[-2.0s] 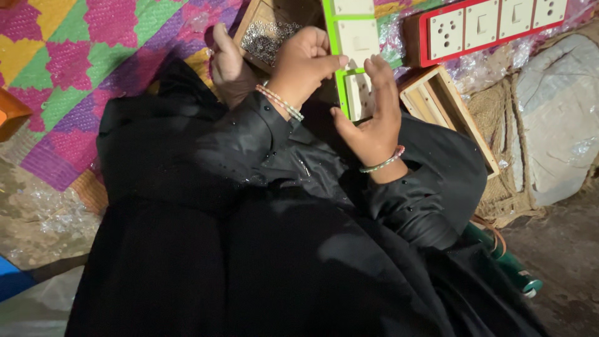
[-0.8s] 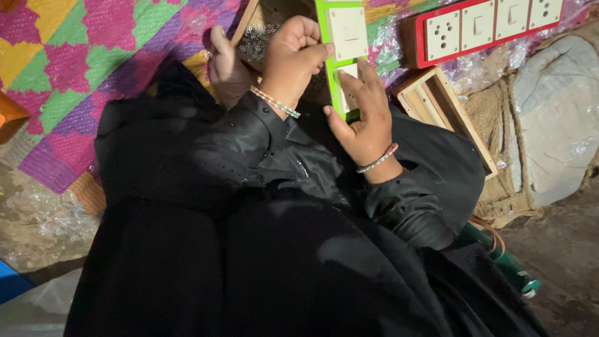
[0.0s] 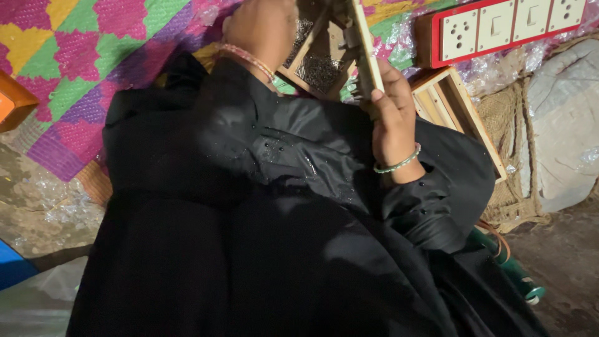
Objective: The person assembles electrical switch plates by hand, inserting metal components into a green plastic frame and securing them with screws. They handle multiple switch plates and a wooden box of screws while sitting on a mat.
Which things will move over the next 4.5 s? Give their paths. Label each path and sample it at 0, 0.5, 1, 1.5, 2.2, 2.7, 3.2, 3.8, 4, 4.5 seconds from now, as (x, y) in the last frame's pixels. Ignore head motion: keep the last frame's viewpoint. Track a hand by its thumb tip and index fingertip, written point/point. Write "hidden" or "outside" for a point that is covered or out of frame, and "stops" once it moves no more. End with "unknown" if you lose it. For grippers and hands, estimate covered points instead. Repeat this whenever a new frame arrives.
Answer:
left hand: (295, 25)/(291, 23) (290, 42)/(280, 41) (282, 26)/(278, 27) (360, 58)/(358, 53) (360, 56)/(357, 55) (367, 60)/(361, 57) (353, 59)/(361, 56) (357, 69)/(364, 76) (365, 60)/(355, 59) (364, 61)/(354, 61)
right hand: (378, 93)/(377, 62) (388, 84)/(383, 55) (395, 77)/(382, 50) (383, 85)/(375, 56) (381, 87)/(374, 59) (381, 88)/(374, 61) (383, 86)/(374, 57) (384, 84)/(374, 57) (382, 86)/(374, 56) (380, 87)/(374, 60)

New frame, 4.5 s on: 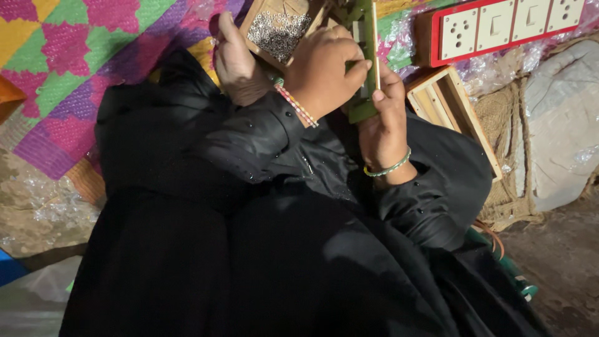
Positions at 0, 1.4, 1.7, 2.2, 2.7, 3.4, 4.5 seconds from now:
left hand: (366, 62)/(356, 62) (307, 37)/(306, 34) (312, 49)/(295, 48) (292, 28)/(289, 28) (356, 50)/(351, 45) (370, 61)/(367, 55) (367, 65)/(361, 63)
right hand: (381, 90)/(376, 62) (398, 85)/(388, 54) (408, 81)/(392, 46) (402, 84)/(388, 53) (391, 89)/(381, 61) (385, 94)/(380, 65) (382, 95)/(377, 65)

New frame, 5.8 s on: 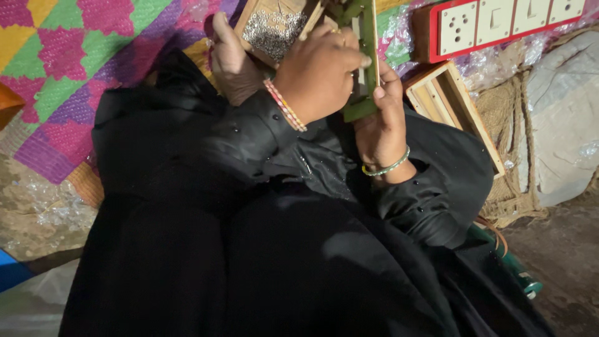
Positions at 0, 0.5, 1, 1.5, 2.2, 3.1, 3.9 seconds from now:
green switch plate with white switches and sockets: (361, 39) (365, 31) (367, 27) (367, 25) (367, 8) (394, 35) (360, 113)
left hand: (348, 68)/(363, 62) (277, 37)/(272, 39) (275, 44)/(271, 44) (295, 27)/(291, 25) (353, 66)/(355, 52) (358, 104)/(364, 95) (333, 107)/(332, 104)
right hand: (383, 88)/(375, 59) (405, 71)/(384, 41) (417, 68)/(383, 44) (428, 68)/(377, 44) (438, 75)/(387, 50) (449, 105)/(402, 63) (419, 140)/(371, 120)

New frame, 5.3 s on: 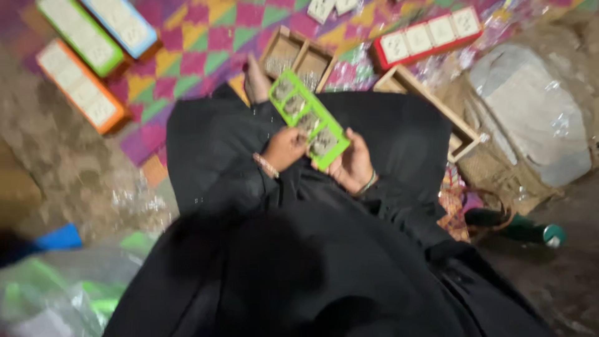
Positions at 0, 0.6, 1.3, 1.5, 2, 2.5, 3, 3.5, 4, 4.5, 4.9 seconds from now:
green switch plate with white switches and sockets: (307, 117) (301, 125) (303, 124) (304, 124) (303, 123) (305, 126) (305, 125) (303, 123) (301, 124) (297, 128) (296, 129)
left hand: (307, 143)/(306, 137) (307, 148)/(305, 144) (309, 149)/(306, 145) (309, 150)/(305, 145) (307, 150)/(305, 145) (309, 153)/(307, 147) (308, 152)/(306, 147) (295, 130)/(294, 129) (275, 72)/(277, 69) (272, 80)/(271, 79) (273, 65)/(271, 66)
right hand: (349, 128)/(319, 128) (347, 134)/(315, 136) (350, 134)/(317, 136) (349, 134)/(317, 136) (350, 134)/(317, 137) (333, 160)/(332, 143) (335, 164)/(341, 149) (334, 162)/(341, 150) (328, 171)/(335, 156) (324, 177)/(329, 161) (325, 178)/(331, 161)

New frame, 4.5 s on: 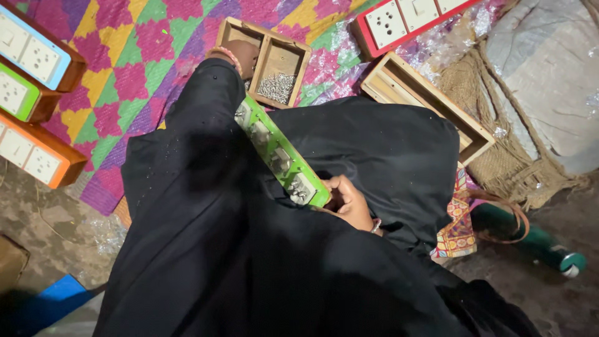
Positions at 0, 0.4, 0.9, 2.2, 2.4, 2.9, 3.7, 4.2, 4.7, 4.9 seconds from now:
green switch plate with white switches and sockets: (275, 151) (274, 150) (282, 142) (284, 152) (284, 154) (294, 154) stops
left hand: (244, 65)/(242, 63) (239, 51)/(238, 51) (280, 136)/(273, 131) (319, 177)/(318, 172) (317, 177)/(314, 173) (326, 181)/(325, 172) (325, 184)/(324, 179) (323, 186)/(326, 183) (320, 193)/(326, 191) (323, 195)/(330, 191)
right hand: (313, 209)/(319, 188) (315, 207)/(321, 186) (322, 190)/(333, 177) (321, 195)/(329, 177) (318, 195)/(328, 176) (323, 193)/(331, 178) stops

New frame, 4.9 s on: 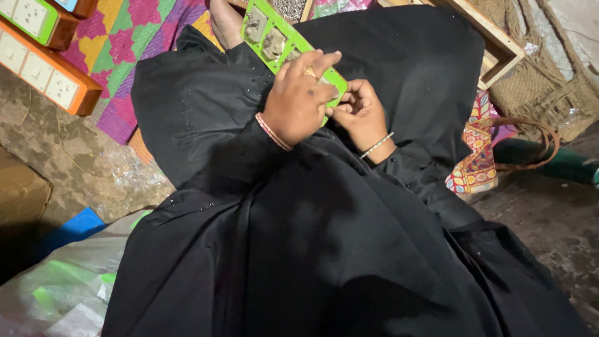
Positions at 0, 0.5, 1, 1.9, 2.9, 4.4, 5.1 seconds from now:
left hand: (324, 101)/(332, 95) (327, 105)/(332, 95) (307, 66)/(313, 53) (246, 1)/outside (264, 59)/(259, 56) (312, 103)/(304, 103) (311, 106)/(308, 100)
right hand: (331, 107)/(341, 88) (332, 109)/(342, 89) (331, 112)/(342, 91) (337, 114)/(351, 96) (335, 100)/(348, 84) stops

